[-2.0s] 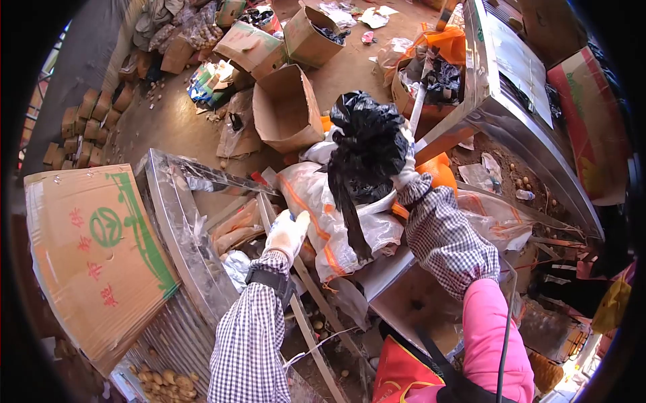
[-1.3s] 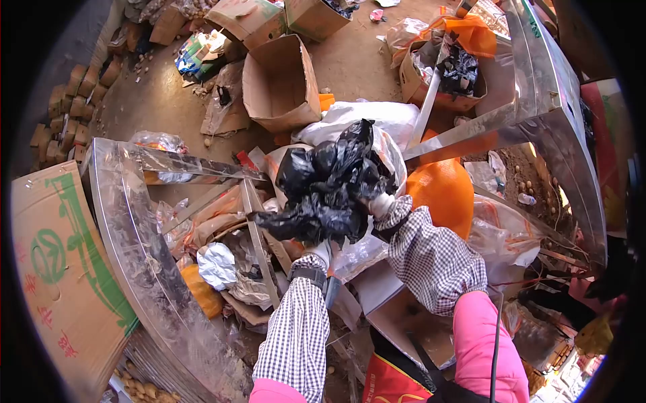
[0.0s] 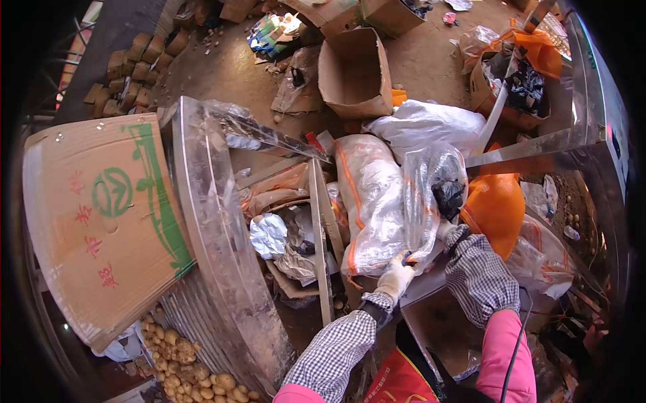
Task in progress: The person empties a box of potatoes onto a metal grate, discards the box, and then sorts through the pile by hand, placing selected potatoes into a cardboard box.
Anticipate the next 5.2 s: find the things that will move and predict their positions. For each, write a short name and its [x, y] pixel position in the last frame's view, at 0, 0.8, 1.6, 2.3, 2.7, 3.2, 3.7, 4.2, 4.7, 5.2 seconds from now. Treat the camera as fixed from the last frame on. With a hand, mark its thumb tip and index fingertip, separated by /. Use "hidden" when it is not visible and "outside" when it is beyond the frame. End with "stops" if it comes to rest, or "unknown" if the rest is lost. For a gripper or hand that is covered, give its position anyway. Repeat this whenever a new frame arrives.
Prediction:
black plastic bag: [447, 191] [452, 207] stops
left hand: [417, 263]/[408, 251] outside outside outside outside outside outside outside outside outside
right hand: [422, 228]/[424, 208] outside outside outside outside outside outside outside outside outside

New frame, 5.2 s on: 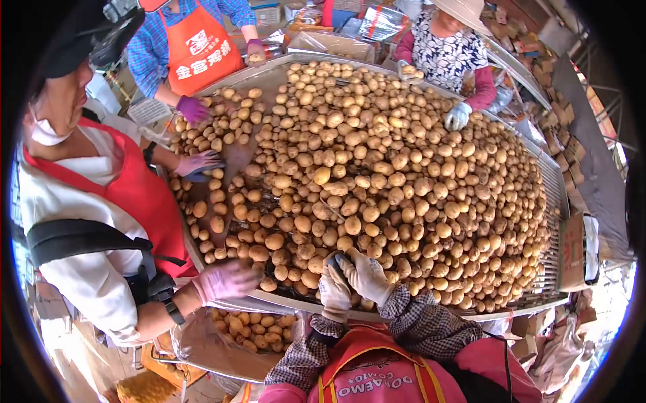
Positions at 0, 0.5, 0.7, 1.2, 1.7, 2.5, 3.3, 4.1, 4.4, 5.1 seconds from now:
left hand: [333, 261]/[337, 252] [346, 268]/[359, 276] [337, 271]/[351, 276] [355, 265]/[362, 271] [387, 250]/[387, 235] [369, 233]/[370, 232] [425, 219]/[437, 194] [309, 227]/[297, 207] [302, 226]/[301, 211] [385, 218]/[392, 227]
right hand: [339, 261]/[343, 257] [343, 274]/[348, 272] [339, 281]/[349, 276] [417, 287]/[420, 277] [442, 244]/[447, 231] [414, 249]/[415, 229] [437, 216]/[457, 192] [323, 217]/[309, 187] [398, 209]/[401, 190] [477, 172]/[483, 167]

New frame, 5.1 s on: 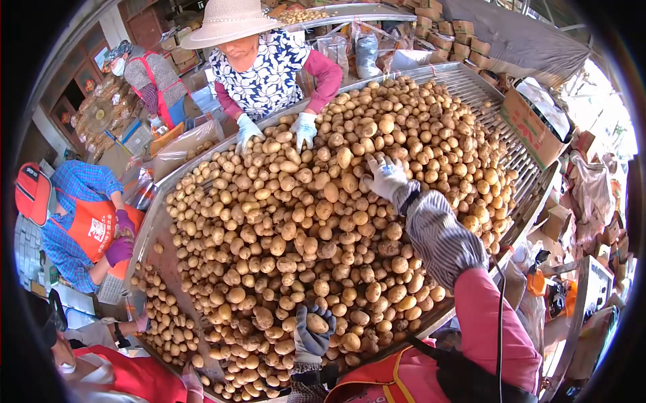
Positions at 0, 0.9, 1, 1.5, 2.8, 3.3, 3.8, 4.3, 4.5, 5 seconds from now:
oval brown potato: [317, 323] [305, 349] [306, 350] [324, 347] [322, 366] [340, 361] [330, 331] [342, 345] [344, 344] [324, 349]
large brown potato: hidden hidden hidden [308, 281] [313, 337] [339, 334] [321, 306] [346, 327] [344, 324] [319, 329]
dirt-marked potato: hidden hidden hidden hidden hidden hidden hidden hidden [385, 247] [334, 308]
left hand: [300, 307]/[313, 307] [290, 332]/[297, 337] [293, 332]/[300, 338] [317, 331]/[316, 315] [316, 349]/[320, 339] [331, 342]/[346, 336] [311, 311]/[328, 304] [343, 327]/[351, 317] [330, 317]/[354, 315] [301, 324]/[329, 312]
right hand: [361, 182]/[367, 167] [371, 294]/[364, 285] [383, 275]/[379, 263] [309, 292]/[298, 275] [419, 322]/[416, 335] [416, 269]/[415, 249] [364, 261]/[364, 249] [390, 263]/[386, 244] [385, 260]/[373, 245] [348, 310]/[336, 304]

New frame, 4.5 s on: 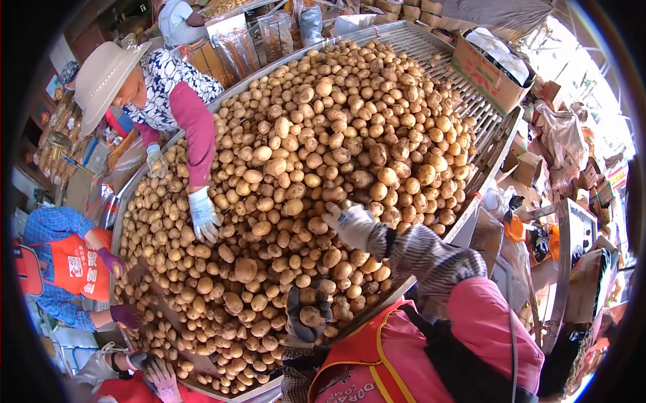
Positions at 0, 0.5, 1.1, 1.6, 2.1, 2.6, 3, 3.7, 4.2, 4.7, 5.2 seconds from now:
oval brown potato: [311, 316] [291, 325] [283, 372] outside hidden hidden hidden hidden hidden hidden hidden
large brown potato: [307, 295] [282, 305] [265, 361] outside hidden hidden hidden hidden hidden hidden hidden
dirt-marked potato: [334, 210] [291, 280] [265, 339] [289, 394] outside hidden hidden hidden hidden hidden hidden
round tan potato: hidden hidden [234, 279] [307, 390] outside hidden hidden hidden hidden hidden hidden
dark brown potato: hidden hidden hidden hidden hidden hidden hidden [371, 156] [333, 299] [375, 292] [387, 280]
spotted yellow potato: hidden hidden hidden hidden hidden hidden hidden hidden hidden [434, 173] [389, 250]
left hand: [291, 291]/[315, 285] [264, 302]/[287, 286] [248, 366]/[254, 348] outside/[290, 397] outside outside outside [361, 321]/[361, 311] [312, 284]/[328, 282] [365, 267]/[372, 263] [379, 255]/[394, 244]
right hand: [337, 223]/[322, 209] [305, 280]/[292, 276] [242, 287]/[231, 284] [289, 388]/[281, 393] outside outside [343, 356]/[328, 350] [356, 183]/[360, 174] [398, 212]/[403, 187] [426, 190]/[420, 174] [421, 213]/[417, 196]

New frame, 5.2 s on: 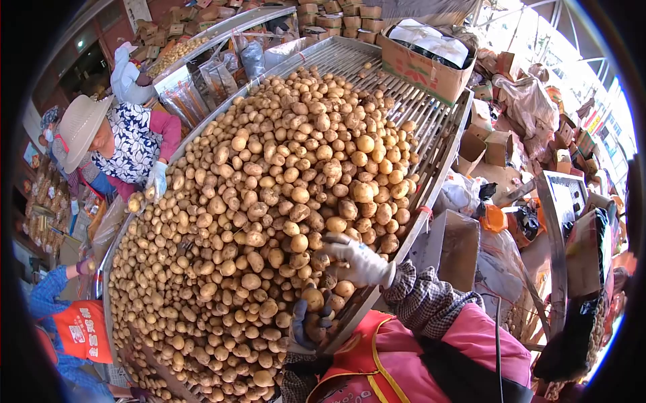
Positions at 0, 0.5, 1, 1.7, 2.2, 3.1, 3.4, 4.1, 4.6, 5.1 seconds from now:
dark brown potato: [315, 328] [306, 318] [308, 320] [309, 317] [290, 374] outside outside hidden hidden hidden
spotted yellow potato: [312, 299] [283, 298] [291, 298] [291, 293] [264, 360] outside outside hidden hidden hidden
round yellow potato: hidden [322, 264] [314, 291] [316, 287] [284, 347] outside outside hidden hidden hidden
round yellow potato: hidden hidden hidden [405, 196] [290, 308] hidden hidden hidden hidden hidden
left hand: [302, 306]/[317, 292] [264, 306]/[290, 283] [272, 305]/[292, 288] [271, 296]/[297, 281] [246, 369]/[266, 348] outside outside outside [257, 396]/[237, 386] [189, 354]/[182, 344]
right hand: [336, 258]/[326, 243] [328, 265]/[318, 250] [374, 198]/[376, 182] [397, 191]/[400, 178] [297, 299]/[281, 300] outside outside outside [254, 375]/[236, 373] [192, 329]/[183, 333]

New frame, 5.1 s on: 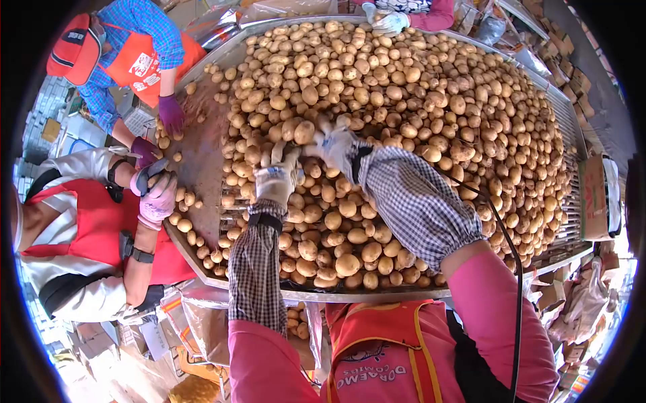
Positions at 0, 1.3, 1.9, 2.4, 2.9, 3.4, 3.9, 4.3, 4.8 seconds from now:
left hand: [294, 174]/[297, 158] [258, 313]/[256, 309] [241, 271]/[230, 266] [238, 271]/[228, 267] [239, 269]/[224, 267] [411, 243]/[412, 214] [351, 181]/[337, 148] [290, 190]/[269, 161] [279, 200]/[276, 186]
right hand: [333, 158]/[309, 150] [366, 265]/[359, 253] [297, 144]/[292, 106] [226, 183]/[222, 155] [358, 250]/[360, 221] [441, 215]/[459, 187] [343, 140]/[356, 125] [274, 179]/[270, 159] [357, 167]/[345, 143]

